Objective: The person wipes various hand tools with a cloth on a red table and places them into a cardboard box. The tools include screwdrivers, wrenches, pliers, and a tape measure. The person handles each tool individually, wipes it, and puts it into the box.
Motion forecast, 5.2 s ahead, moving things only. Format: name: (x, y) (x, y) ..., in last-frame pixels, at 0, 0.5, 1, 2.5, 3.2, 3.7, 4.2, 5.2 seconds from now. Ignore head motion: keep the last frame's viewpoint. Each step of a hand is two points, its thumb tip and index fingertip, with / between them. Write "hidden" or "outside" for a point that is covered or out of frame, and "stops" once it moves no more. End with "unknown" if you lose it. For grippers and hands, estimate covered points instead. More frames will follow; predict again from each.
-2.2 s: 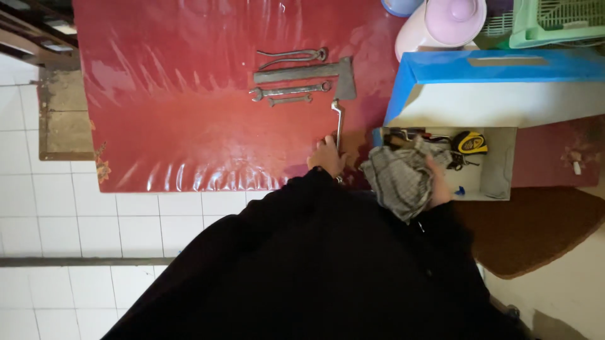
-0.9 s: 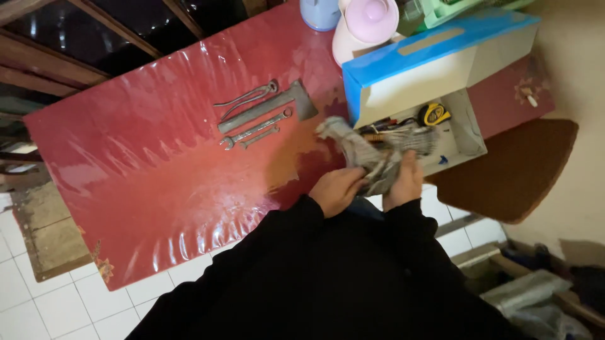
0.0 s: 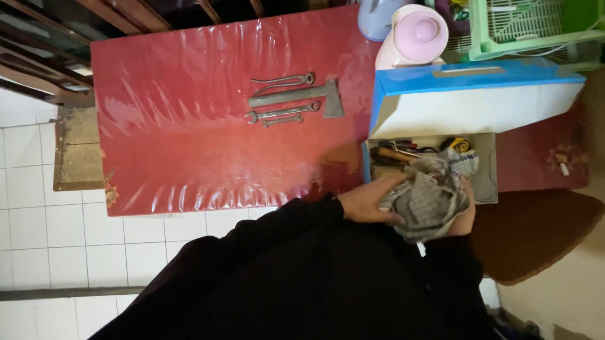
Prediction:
checkered cloth: (427, 196) (343, 172) (325, 179) (373, 209) (452, 199) (473, 187) (494, 186) (320, 136)
metal hatchet: (299, 95) (299, 95) (308, 84) (295, 132) (422, 169) (437, 160) (445, 157) (429, 164)
left hand: (400, 217)/(409, 175) (317, 186)/(322, 154) (273, 86)/(271, 77) (247, 139)/(237, 127) (393, 169)/(392, 154) (412, 163)/(419, 148) (417, 162)/(426, 146) (267, 115)/(264, 102)
right hand: (463, 175)/(437, 168) (345, 179)/(344, 171) (352, 179)/(338, 166) (380, 211)/(393, 205) (462, 189)/(467, 193) (480, 174)/(501, 197) (504, 178)/(524, 179) (326, 141)/(324, 137)

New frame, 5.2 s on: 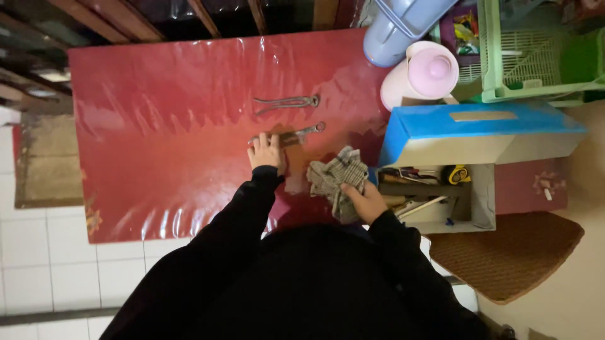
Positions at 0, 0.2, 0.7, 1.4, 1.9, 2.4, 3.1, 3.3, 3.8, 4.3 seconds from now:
checkered cloth: (337, 179) (335, 166) (318, 170) (415, 201) (471, 223) (506, 213) (388, 212) (344, 207) (342, 199) (369, 185)
large combination wrench: (291, 134) (293, 132) (298, 131) (360, 222) (427, 206) (423, 186) (428, 215) stops
small open-end wrench: (291, 143) (291, 143) (291, 143) (291, 143) (291, 143) (291, 143) (291, 143) (297, 146) (302, 154) hidden
left hand: (277, 149)/(274, 136) (273, 142)/(272, 129) (275, 145)/(267, 138) (361, 236)/(361, 221) (422, 217)/(423, 208) (426, 204)/(426, 198) (308, 172)/(298, 151) (293, 164)/(286, 141) (289, 163)/(286, 154) (346, 206)/(351, 196)
right hand: (345, 186)/(341, 179) (343, 166)/(341, 167) (324, 170)/(325, 168) (418, 204)/(417, 198) (491, 219)/(486, 225) (519, 215)/(514, 207) (389, 214)/(383, 205) (339, 218)/(340, 209) (340, 198)/(341, 192) (375, 195)/(369, 190)

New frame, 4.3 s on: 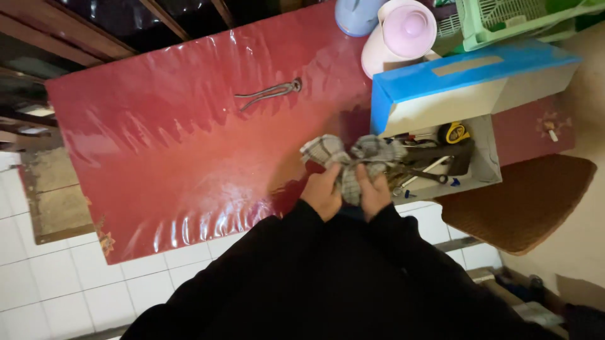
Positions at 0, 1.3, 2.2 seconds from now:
checkered cloth: (354, 161) (386, 175) (326, 167)
metal pincer pliers: (270, 92) (270, 92) (295, 119)
left hand: (334, 186)/(338, 175) (333, 171)/(330, 159) (281, 131)/(275, 111)
right hand: (362, 170)/(356, 167) (390, 181)/(383, 178) (326, 171)/(328, 167)

